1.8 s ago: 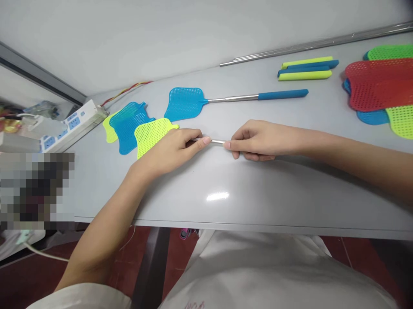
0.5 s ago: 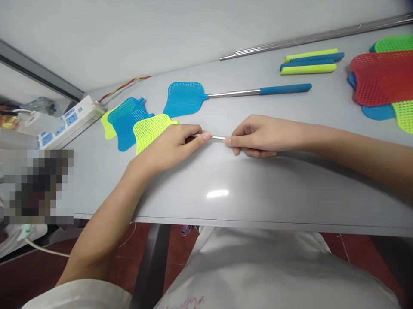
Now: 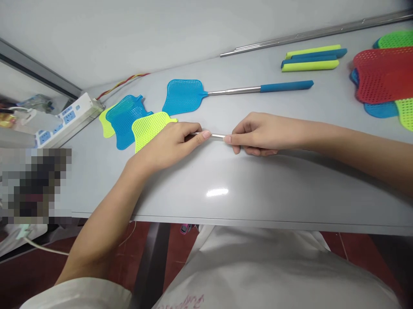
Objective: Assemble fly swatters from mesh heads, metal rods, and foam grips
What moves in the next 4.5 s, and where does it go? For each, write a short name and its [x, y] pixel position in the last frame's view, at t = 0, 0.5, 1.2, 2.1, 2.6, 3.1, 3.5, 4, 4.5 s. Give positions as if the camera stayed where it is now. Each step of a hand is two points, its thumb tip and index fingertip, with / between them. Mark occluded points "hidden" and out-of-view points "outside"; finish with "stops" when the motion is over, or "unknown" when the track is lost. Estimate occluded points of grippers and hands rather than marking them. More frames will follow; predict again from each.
telescopic metal rod: [219, 136] [220, 136] [219, 135] [220, 142] [220, 148] [218, 143] [225, 140] [224, 143] [223, 146]
left hand: [210, 136]/[194, 148] [209, 136]/[194, 148] [209, 134]/[197, 149] [212, 143]/[203, 153] [209, 151]/[209, 157] [213, 144]/[200, 155] [208, 143]/[198, 153] [207, 146]/[199, 155] [210, 148]/[201, 157]
right hand: [222, 146]/[241, 155] [224, 145]/[241, 156] [223, 145]/[241, 155] [222, 147]/[237, 159] [217, 153]/[233, 165] [220, 150]/[232, 162] [229, 144]/[247, 155] [227, 150]/[242, 160] [225, 153]/[241, 161]

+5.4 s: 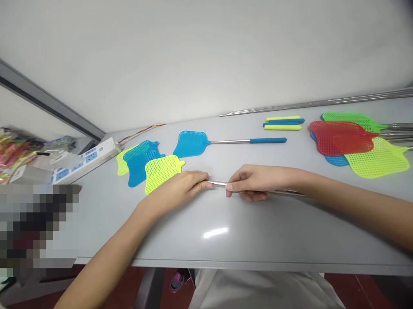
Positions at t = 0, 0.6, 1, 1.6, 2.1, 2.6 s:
left hand: [211, 183]/[199, 192] [209, 183]/[201, 191] [209, 183]/[202, 192] [217, 189]/[208, 198] [207, 181]/[198, 191] [210, 185]/[202, 193]
right hand: [227, 192]/[232, 200] [228, 192]/[240, 199] [228, 193]/[239, 199] [226, 198]/[238, 204] [228, 193]/[235, 201] [231, 190]/[242, 198]

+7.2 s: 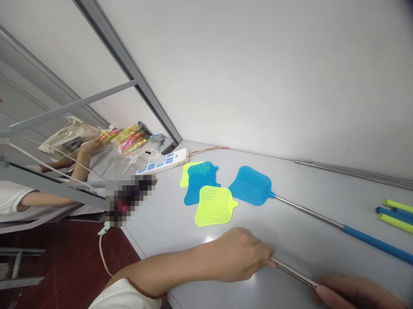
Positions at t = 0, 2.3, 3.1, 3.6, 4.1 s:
telescopic metal rod: [297, 275] [317, 236] [311, 243] [317, 253] [319, 267]
neon yellow mesh swatter head: [215, 206] [221, 203] [229, 217] [231, 227] [233, 236]
left hand: [271, 266]/[261, 266] [234, 224]/[237, 191] [240, 243]/[254, 203] [256, 238]/[248, 239] [263, 247]/[254, 250]

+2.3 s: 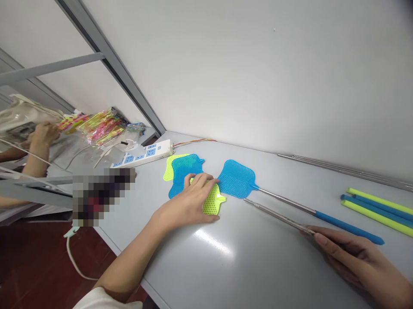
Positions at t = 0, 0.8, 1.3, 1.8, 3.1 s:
telescopic metal rod: [294, 223] [288, 230] [293, 239] [294, 250] [255, 202]
neon yellow mesh swatter head: [206, 197] [214, 212] [216, 221] [218, 229] [194, 197]
left hand: [219, 218]/[223, 185] [224, 236]/[239, 196] [240, 230]/[232, 231] [246, 237]/[237, 241] [231, 203]/[236, 204]
right hand: [312, 237]/[300, 232] [314, 245]/[300, 236] [317, 248]/[307, 243] [316, 263]/[308, 254] unknown

